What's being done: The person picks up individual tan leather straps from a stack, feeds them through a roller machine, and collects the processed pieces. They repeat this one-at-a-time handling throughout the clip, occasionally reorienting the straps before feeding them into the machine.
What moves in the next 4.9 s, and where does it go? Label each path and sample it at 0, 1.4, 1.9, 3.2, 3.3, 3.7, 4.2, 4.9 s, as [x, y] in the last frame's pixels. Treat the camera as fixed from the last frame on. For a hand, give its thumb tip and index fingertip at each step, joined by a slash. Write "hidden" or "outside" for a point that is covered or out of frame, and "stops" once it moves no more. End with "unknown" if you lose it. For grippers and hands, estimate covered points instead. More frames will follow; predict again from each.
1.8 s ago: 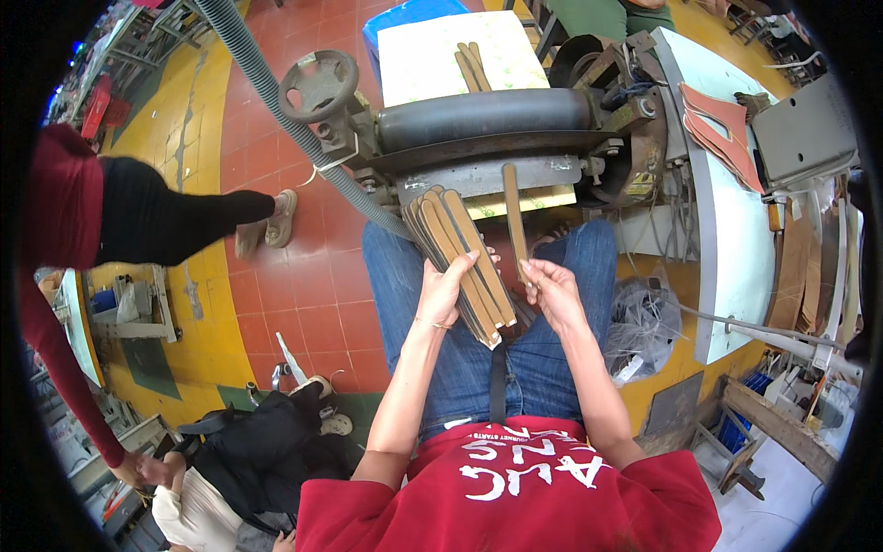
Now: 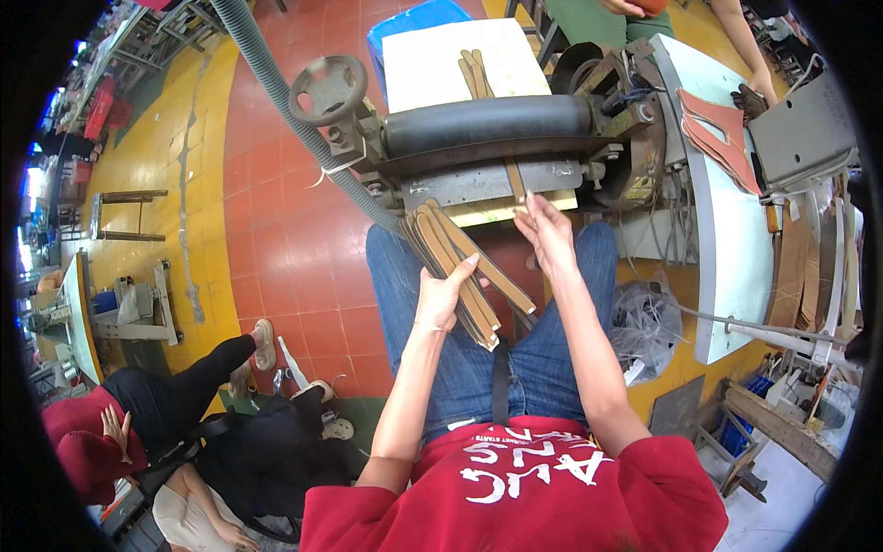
tan leather strap: hidden hidden hidden [526, 211] [519, 191] [463, 80] stops
tan leather strap: hidden hidden hidden hidden hidden [480, 251] [513, 172] [482, 77]
left hand: [475, 257]/[469, 253] [474, 255]/[474, 250] [476, 255]/[470, 246] [451, 253]/[453, 244] [456, 255]/[458, 247] [472, 248]/[468, 250] [450, 248]/[463, 244] [437, 252]/[454, 235]
right hand: [531, 208]/[525, 206] [511, 281]/[507, 274] [520, 289]/[521, 283] [547, 240]/[539, 237] [541, 219]/[534, 215] [517, 285]/[511, 282] [527, 208]/[520, 208] [532, 211]/[521, 215]

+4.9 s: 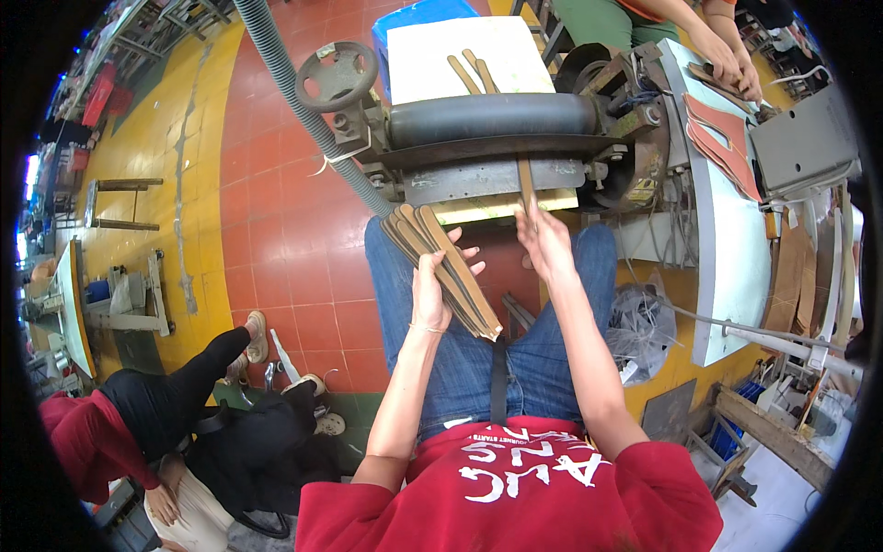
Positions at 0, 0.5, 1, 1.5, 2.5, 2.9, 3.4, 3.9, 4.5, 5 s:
stack of tan leather straps: [441, 269] [453, 262] [435, 268] [453, 273] [441, 273] [403, 291] [440, 281] [448, 276] [445, 268] [460, 264]
tan leather strap: [527, 190] [486, 80] [486, 80] [486, 80] hidden hidden hidden hidden hidden hidden
tan leather strap: hidden [493, 257] [524, 248] [493, 71] stops
tan leather strap: hidden hidden [455, 260] [480, 270] [526, 235] [543, 227] hidden hidden hidden hidden
tan leather strap: hidden hidden hidden hidden hidden [417, 285] [467, 272] [523, 223] hidden hidden
tan leather strap: hidden hidden hidden hidden hidden hidden hidden hidden [479, 274] [514, 264]
left hand: [438, 247]/[455, 230] [480, 247]/[478, 239] [451, 245]/[452, 242] [469, 254]/[472, 252] [460, 255]/[462, 249] [414, 273]/[418, 263] [462, 265]/[461, 251] [463, 253]/[466, 240] [474, 251]/[480, 237] [482, 246]/[485, 246]
right hand: [534, 209]/[522, 212] [501, 296]/[508, 280] [530, 252]/[526, 252] [558, 230]/[544, 232] [531, 245]/[523, 246] [547, 235]/[539, 237] [540, 256]/[530, 256] [536, 262]/[526, 265] [495, 314]/[500, 301] [519, 284]/[522, 276]

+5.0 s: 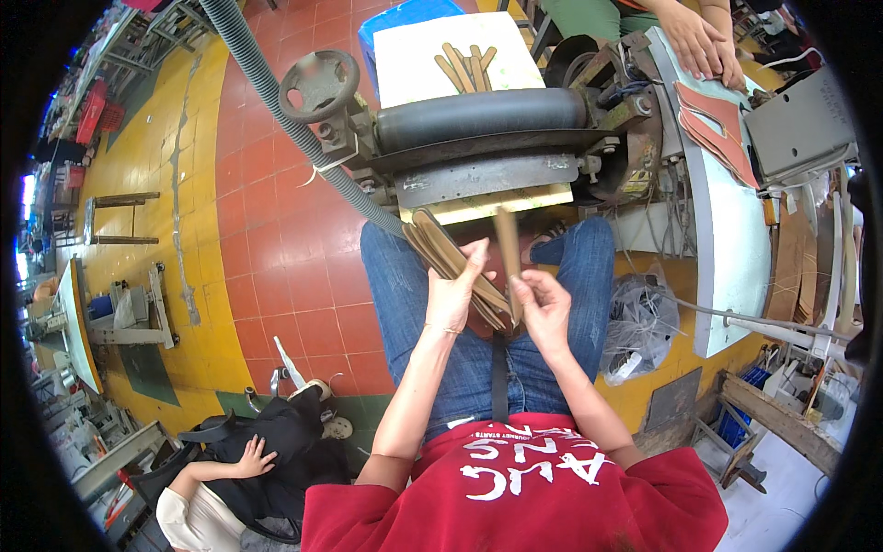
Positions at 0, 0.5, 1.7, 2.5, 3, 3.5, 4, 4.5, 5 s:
stack of tan leather straps: [455, 265] [397, 288] [455, 286] [444, 290] [450, 279] [447, 279] [434, 273] [431, 284] [446, 283]
tan leather strap: [510, 262] [540, 243] hidden hidden hidden hidden hidden hidden hidden
tan leather strap: hidden hidden [495, 245] [505, 172] hidden hidden hidden hidden hidden
tan leather strap: hidden hidden [463, 267] [461, 271] [527, 223] hidden hidden hidden hidden
tan leather strap with white tip: hidden hidden hidden hidden hidden [462, 281] [509, 224] [512, 230] [483, 244]
left hand: [476, 247]/[480, 246] [385, 261]/[406, 251] [477, 255]/[473, 253] [461, 252]/[456, 257] [466, 243]/[468, 236] [443, 243]/[464, 224] [432, 236]/[453, 228] [432, 247]/[454, 238] [488, 267]/[486, 258]
right hand: [516, 282]/[519, 274] [543, 249]/[542, 245] [520, 286]/[524, 273] [527, 189]/[522, 186] [543, 266]/[530, 274] [501, 299]/[493, 279] [531, 266]/[524, 265] [528, 267]/[518, 265] [529, 306]/[516, 288]

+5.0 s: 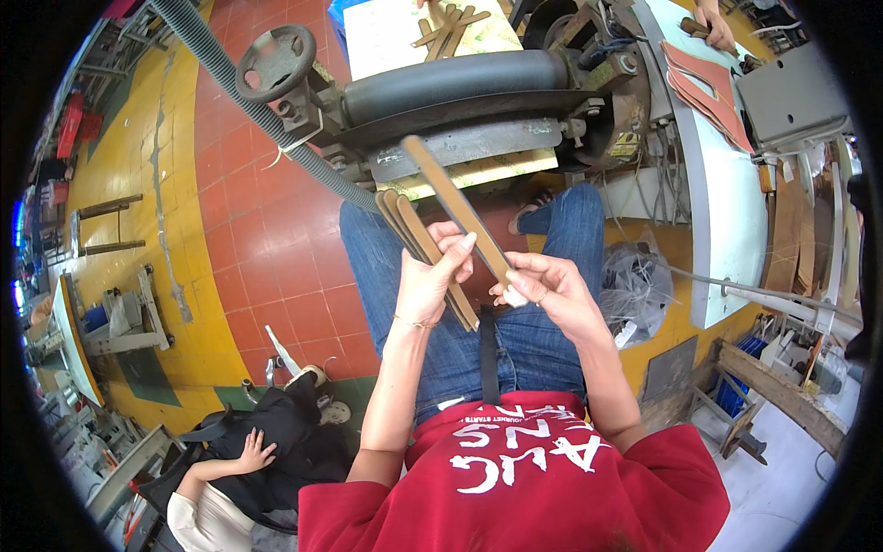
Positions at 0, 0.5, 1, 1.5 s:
stack of tan leather straps: [425, 258] [414, 255] [416, 253] [440, 269]
tan leather strap with white tip: [462, 215] [455, 217] [455, 212] [485, 226]
left hand: [469, 239]/[466, 229] [461, 234]/[455, 226] [466, 235]/[457, 225] [496, 284]/[481, 240]
right hand: [514, 278]/[500, 259] [522, 279]/[506, 255] [520, 277]/[508, 275] [517, 284]/[507, 283]

